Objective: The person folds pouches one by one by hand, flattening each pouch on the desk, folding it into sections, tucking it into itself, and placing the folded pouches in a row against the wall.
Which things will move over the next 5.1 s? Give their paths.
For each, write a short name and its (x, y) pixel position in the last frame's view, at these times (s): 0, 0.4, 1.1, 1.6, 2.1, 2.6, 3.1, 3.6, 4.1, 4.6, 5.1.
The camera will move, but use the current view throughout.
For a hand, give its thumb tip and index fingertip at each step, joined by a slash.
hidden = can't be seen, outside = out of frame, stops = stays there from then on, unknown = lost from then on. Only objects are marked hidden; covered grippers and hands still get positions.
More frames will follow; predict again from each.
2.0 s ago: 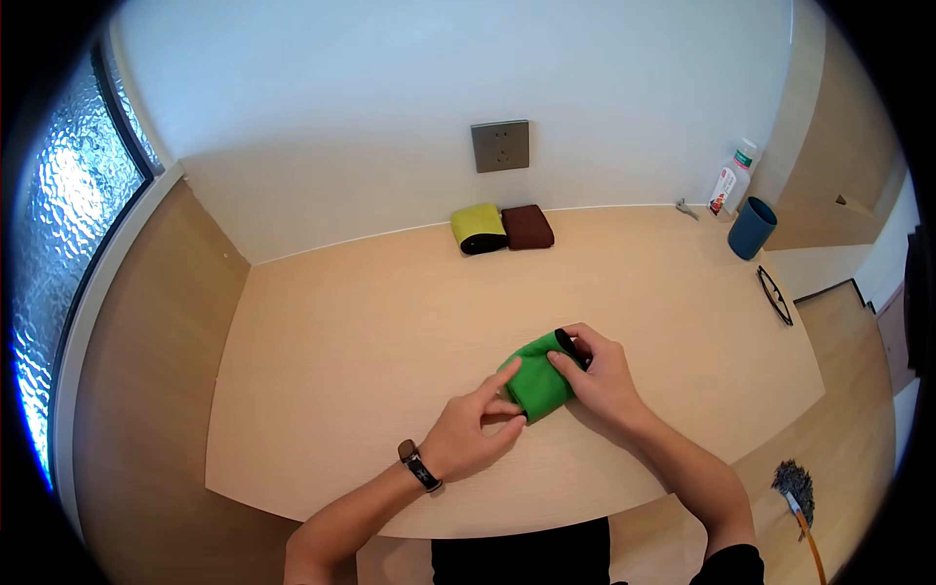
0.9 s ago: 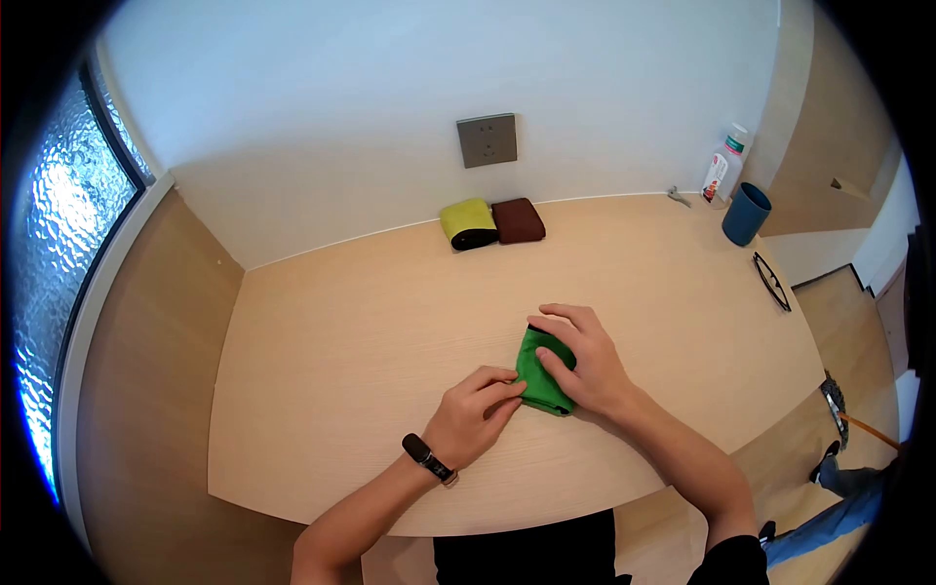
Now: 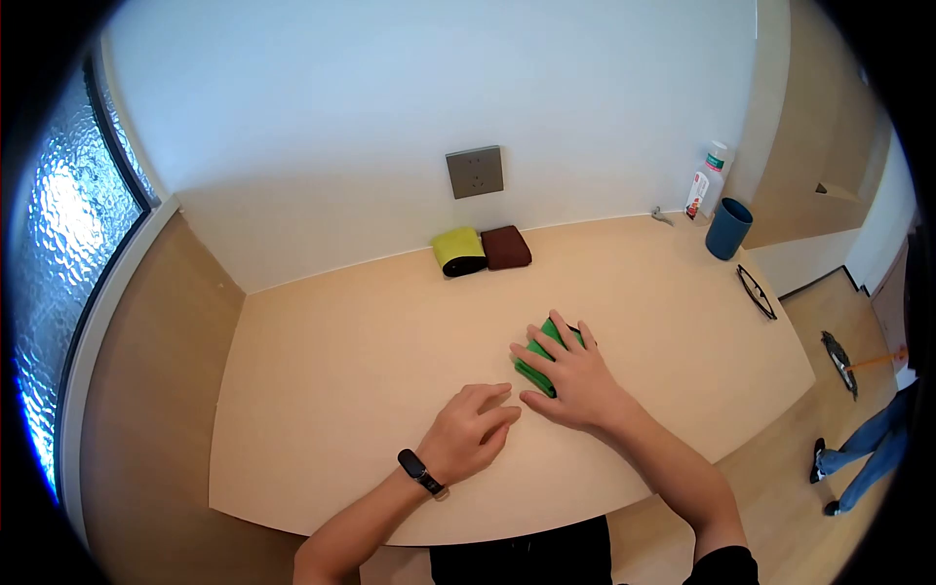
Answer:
green cloth with black trim: (547, 355) (577, 266) (577, 245) stops
yellow-green and gray cloth: (459, 252) (459, 252) (430, 302) (484, 386) (478, 396) (484, 402) (485, 377) (500, 366) (497, 378) (494, 414) (494, 405)
left hand: (501, 423)/(514, 413) (504, 425)/(515, 415) (483, 415)/(494, 408) (473, 401)/(464, 368) (485, 411)/(474, 385) (471, 403)/(466, 390) (470, 402)/(463, 366) (410, 377)/(412, 356) (448, 407)/(448, 393) (437, 383)/(433, 370) (427, 370)/(427, 362)
right hand: (529, 387)/(519, 347) (558, 282)/(561, 254) (443, 327)/(433, 305) (508, 388)/(512, 364) (497, 407)/(493, 393) (500, 402)/(495, 387) (518, 388)/(510, 363) (606, 329)/(592, 297) (573, 362)/(566, 357) (551, 350)/(547, 343) (557, 351)/(549, 346)

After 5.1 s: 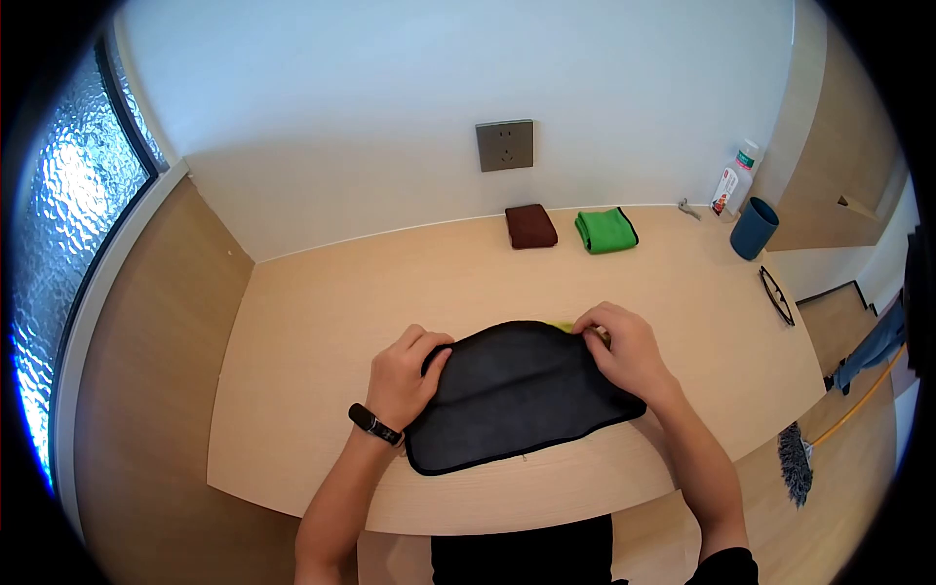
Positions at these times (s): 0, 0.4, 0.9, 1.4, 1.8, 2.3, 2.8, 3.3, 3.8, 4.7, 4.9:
yellow-green and gray cloth: (518, 392) (520, 388) (518, 394) (522, 385) (517, 384) (521, 381) (521, 377) stops
left hand: (446, 350)/(447, 342) (442, 347)/(442, 340) (447, 355)/(441, 342) (478, 385)/(474, 372) (483, 393)/(478, 356) (490, 394)/(470, 346) unknown
right hand: (584, 338)/(577, 332) (590, 322)/(582, 318) (571, 363)/(569, 348) (596, 310)/(590, 303) (554, 354)/(553, 333) (569, 339)/(567, 313) (561, 345)/(558, 307) (535, 385)/(532, 332) (537, 389)/(532, 339) (543, 390)/(541, 370) (563, 369)/(565, 354)

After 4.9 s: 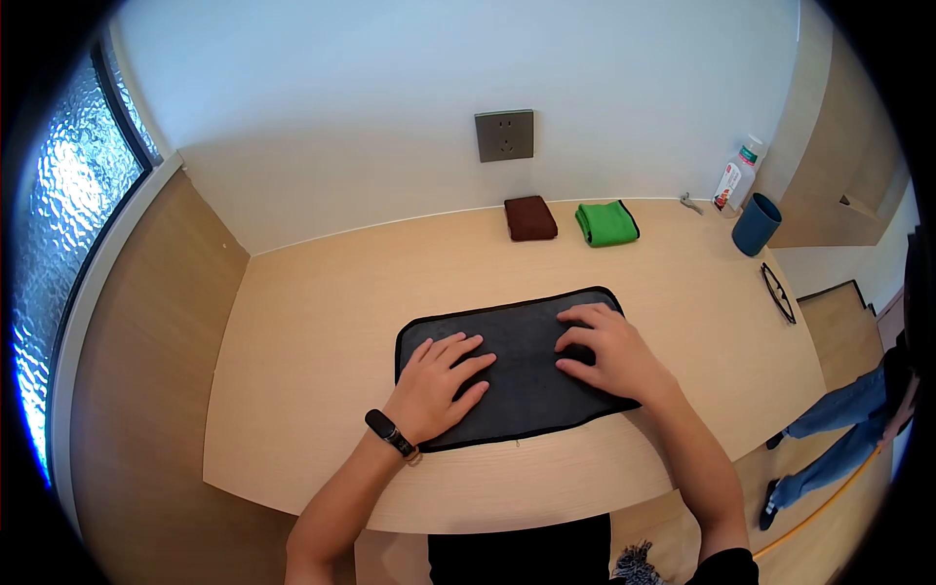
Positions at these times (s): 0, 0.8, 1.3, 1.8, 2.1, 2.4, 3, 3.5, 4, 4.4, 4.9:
yellow-green and gray cloth: (515, 370) (514, 369) (525, 367) (530, 361) (521, 352) (520, 349) (523, 347) (523, 348) (515, 355) (519, 336) (528, 349)
left hand: (481, 386)/(487, 358) (466, 371)/(474, 349) (497, 417)/(490, 392) (513, 441)/(509, 419) (503, 417)/(513, 405) (496, 407)/(509, 394) (497, 409)/(509, 382) (494, 398)/(498, 385) (475, 408)/(489, 396) (437, 369)/(446, 353) (425, 344)/(438, 340)
right hand: (562, 365)/(565, 350) (561, 360)/(560, 334) (573, 366)/(574, 342) (599, 323)/(599, 317) (601, 322)/(600, 317) (599, 329)/(596, 322) (599, 328)/(596, 311) (601, 424)/(597, 395) (609, 415)/(607, 399) (622, 307)/(614, 311) (622, 350)/(613, 332)

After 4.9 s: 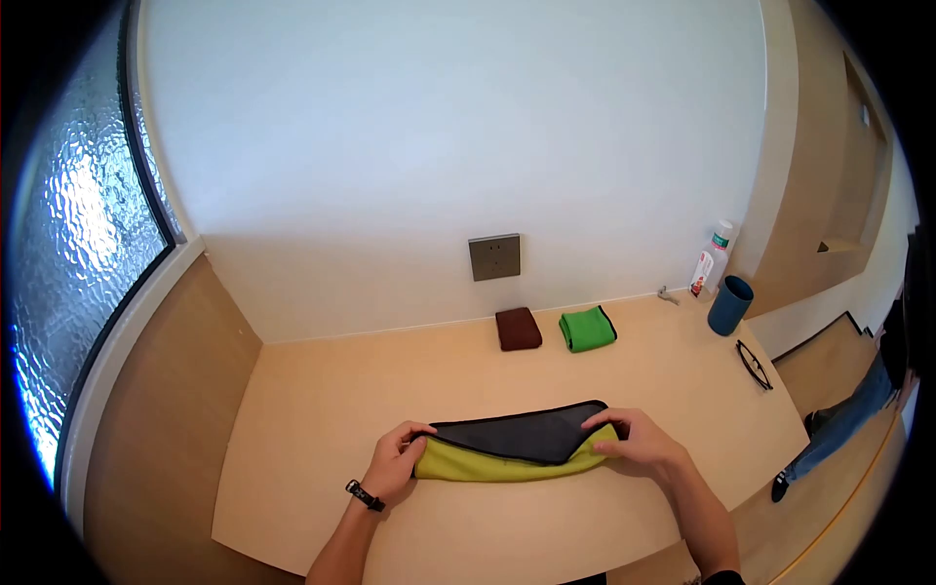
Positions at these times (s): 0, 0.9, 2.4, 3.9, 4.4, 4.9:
yellow-green and gray cloth: (513, 446) (516, 441) (514, 425) (513, 441) stops
left hand: (426, 441)/(437, 438) (418, 431)/(417, 422) (415, 437)/(417, 431) (480, 472)/(481, 439) (479, 467)/(479, 437) (503, 462)/(502, 426)
right hand: (595, 443)/(587, 429) (600, 402)/(600, 394) (607, 413)/(605, 404) (531, 477)/(525, 438) (534, 463)/(529, 429) (529, 462)/(526, 426)

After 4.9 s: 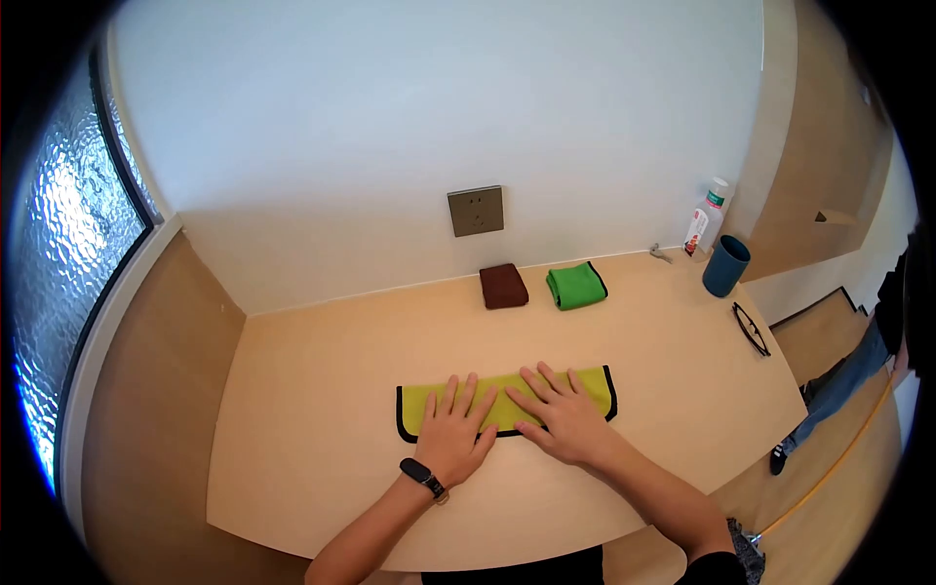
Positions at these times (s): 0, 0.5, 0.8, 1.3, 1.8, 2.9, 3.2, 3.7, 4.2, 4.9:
yellow-green and gray cloth: (506, 404) (505, 403) (505, 403) (505, 403) (505, 403) (521, 402) (519, 402) (542, 428) (540, 450) (531, 471)
left hand: (489, 427)/(487, 389) (490, 431)/(488, 391) (491, 431)/(488, 392) (489, 430)/(487, 393) (482, 426)/(484, 390) (433, 400)/(424, 387) (432, 389)/(427, 391) (481, 473)/(501, 455) (492, 532)/(532, 505) (476, 436)/(486, 431)

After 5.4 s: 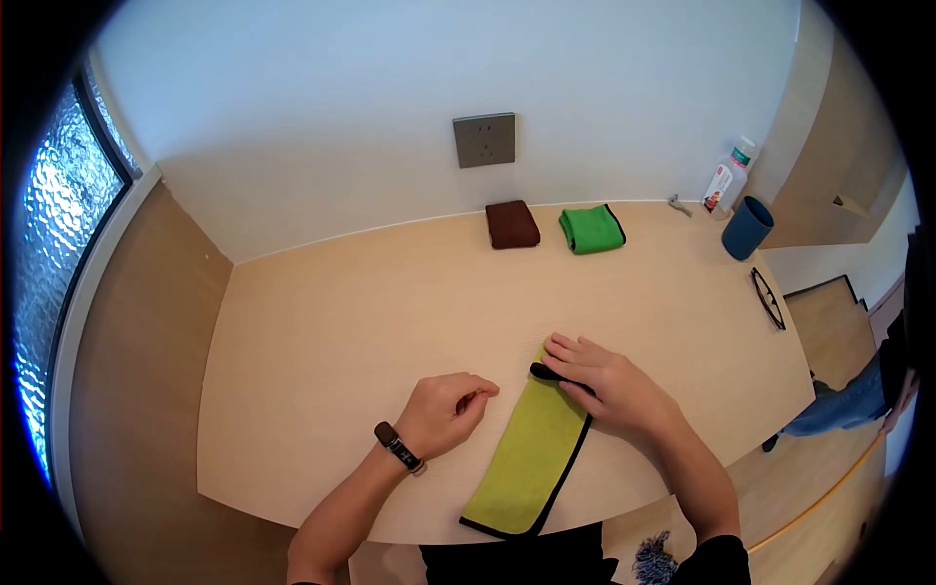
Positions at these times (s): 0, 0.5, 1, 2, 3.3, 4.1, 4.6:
left hand: (483, 394)/(491, 391) (500, 413)/(519, 397) (479, 384)/(486, 361) (492, 396)/(503, 379) (492, 401)/(508, 365) (500, 402)/(506, 354) (497, 405)/(507, 384)
right hand: (566, 384)/(547, 358) (564, 391)/(549, 357) (539, 383)/(528, 363) (557, 388)/(545, 373) (542, 403)/(533, 362) (539, 394)/(530, 359) (557, 392)/(559, 386)

